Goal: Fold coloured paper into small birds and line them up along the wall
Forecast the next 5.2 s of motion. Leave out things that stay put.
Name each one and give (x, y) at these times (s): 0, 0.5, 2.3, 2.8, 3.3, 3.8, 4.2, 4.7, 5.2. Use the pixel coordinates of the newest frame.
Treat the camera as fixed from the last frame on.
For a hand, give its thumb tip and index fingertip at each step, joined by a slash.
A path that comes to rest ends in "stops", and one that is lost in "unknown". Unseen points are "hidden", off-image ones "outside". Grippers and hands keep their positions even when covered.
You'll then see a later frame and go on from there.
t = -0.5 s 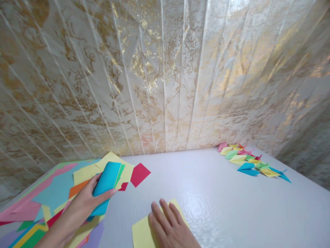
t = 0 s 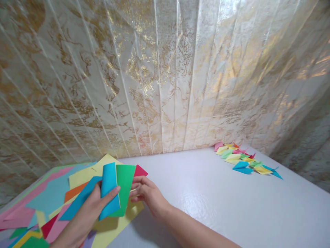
stack of coloured paper with blue top sheet: (107, 191) (111, 194) (98, 194) (93, 204) stops
large pale yellow paper sheet: (117, 222) (123, 219) stops
small bright yellow folding paper: hidden hidden (174, 198) (174, 208) (174, 209) (173, 209) stops
right hand: (133, 188)/(128, 183) (124, 186)/(127, 182) (176, 204)/(178, 210) (179, 203)/(179, 207) (176, 203)/(176, 203) (175, 202)/(175, 202) (174, 201)/(174, 201) (175, 202)/(174, 200) (176, 212)/(173, 203)

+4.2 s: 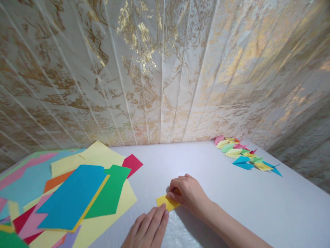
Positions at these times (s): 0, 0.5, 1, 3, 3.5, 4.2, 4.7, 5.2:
small bright yellow folding paper: (168, 202) (168, 202) (169, 200) (176, 206) (174, 203) stops
left hand: (148, 226)/(168, 211) (170, 239)/(168, 213) (166, 232)/(168, 213) unknown
right hand: (170, 194)/(170, 194) (171, 194)/(170, 192) (172, 206)/(168, 197) (184, 210)/(178, 214) (179, 228)/(180, 233) (176, 218)/(180, 220) (176, 217)/(180, 220) (178, 215)/(179, 214)

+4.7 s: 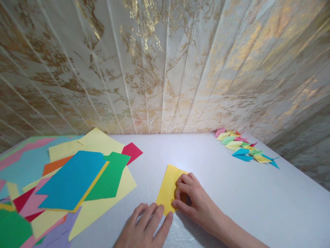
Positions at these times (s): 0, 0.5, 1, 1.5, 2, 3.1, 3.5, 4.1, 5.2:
small bright yellow folding paper: (171, 189) (171, 189) (171, 189) (171, 189) (172, 188) (161, 187) stops
left hand: (167, 229)/(170, 216) (166, 230)/(171, 214) (164, 227)/(171, 213) outside/(172, 214) (164, 229)/(171, 216) (157, 204)/(157, 210) (159, 200)/(159, 206) (160, 200)/(158, 205) (155, 206)/(159, 210)
right hand: (174, 202)/(178, 204) (176, 201)/(178, 200) (177, 203)/(181, 205) (177, 204)/(180, 203) (194, 192)/(184, 189) (180, 213)/(173, 219) (178, 221)/(169, 218) (176, 219)/(167, 215) (183, 214)/(170, 217)

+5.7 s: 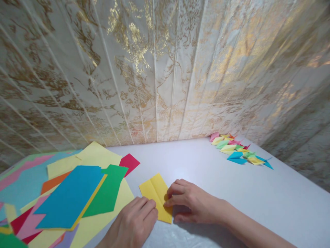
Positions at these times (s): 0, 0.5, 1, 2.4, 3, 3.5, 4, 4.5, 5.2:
small bright yellow folding paper: (157, 197) (157, 195) (156, 191) (153, 184) (167, 192) (164, 189) stops
left hand: (150, 213)/(155, 222) (154, 212)/(157, 221) (153, 210)/(154, 217) (143, 198)/(147, 184) (159, 205)/(164, 208) (158, 205)/(159, 212) (158, 205)/(158, 213) (159, 204)/(158, 213) (159, 205)/(160, 208)
right hand: (173, 223)/(165, 210) (173, 225)/(164, 210) (166, 203)/(168, 204) (156, 196)/(159, 195) (186, 201)/(180, 198) (170, 211)/(171, 211) (171, 207)/(172, 208) stops

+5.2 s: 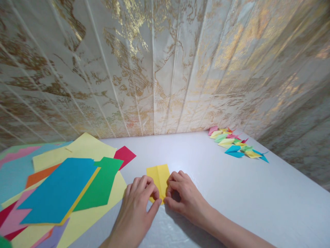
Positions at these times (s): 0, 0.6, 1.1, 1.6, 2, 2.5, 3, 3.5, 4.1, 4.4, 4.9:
small bright yellow folding paper: (159, 182) (159, 183) (159, 182) (171, 191) (164, 188) (164, 180) (161, 182) (162, 181) stops
left hand: (155, 198)/(156, 201) (154, 199)/(156, 202) (154, 199)/(161, 203) (147, 200)/(157, 202) (154, 199)/(158, 201) (156, 196)/(158, 203) (151, 208)/(163, 203) (152, 206)/(164, 201) (152, 208)/(163, 203) (151, 208)/(163, 203) (152, 208)/(164, 200)
right hand: (167, 199)/(169, 201) (175, 199)/(169, 197) (170, 210)/(165, 199) (159, 189)/(165, 190) (166, 184)/(155, 179) (165, 197)/(163, 202) (166, 191)/(166, 192) (166, 191)/(169, 192) (172, 188)/(174, 191) (171, 188)/(174, 190) (169, 193)/(171, 185)

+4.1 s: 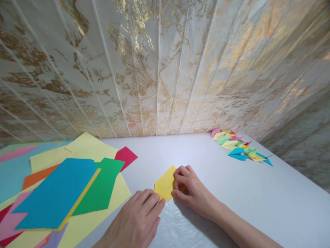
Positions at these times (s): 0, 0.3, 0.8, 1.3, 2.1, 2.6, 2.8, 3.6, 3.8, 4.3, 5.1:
small bright yellow folding paper: (166, 184) (165, 184) (167, 184) (167, 183) (157, 185) (155, 186) (155, 193) (149, 188) (153, 193) stops
left hand: (155, 213)/(166, 208) (154, 213)/(166, 207) (154, 213)/(168, 205) (163, 223)/(166, 204) (167, 235)/(167, 204) (155, 230)/(162, 206) (149, 210)/(160, 205) (160, 211)/(162, 218) (158, 202)/(158, 209) (155, 201)/(153, 210) (153, 198)/(154, 209)
right hand: (175, 192)/(177, 194) (174, 191)/(177, 194) (172, 196)/(174, 188) (194, 182)/(185, 177) (173, 206)/(168, 196) (173, 204)/(163, 208) (175, 198)/(164, 207) (166, 211)/(164, 212) (169, 207)/(165, 212) (169, 206)/(163, 203) (166, 211)/(164, 215)

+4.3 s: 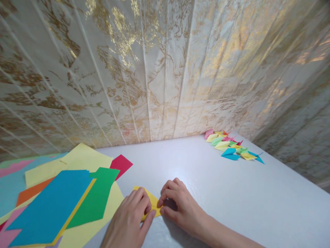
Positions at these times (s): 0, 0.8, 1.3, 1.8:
left hand: (150, 207)/(148, 217) (149, 205)/(149, 215) (147, 207)/(149, 210) (149, 210)/(151, 210)
right hand: (165, 211)/(159, 209) (161, 217)/(159, 221) (167, 218)/(160, 220) (164, 225)/(157, 223)

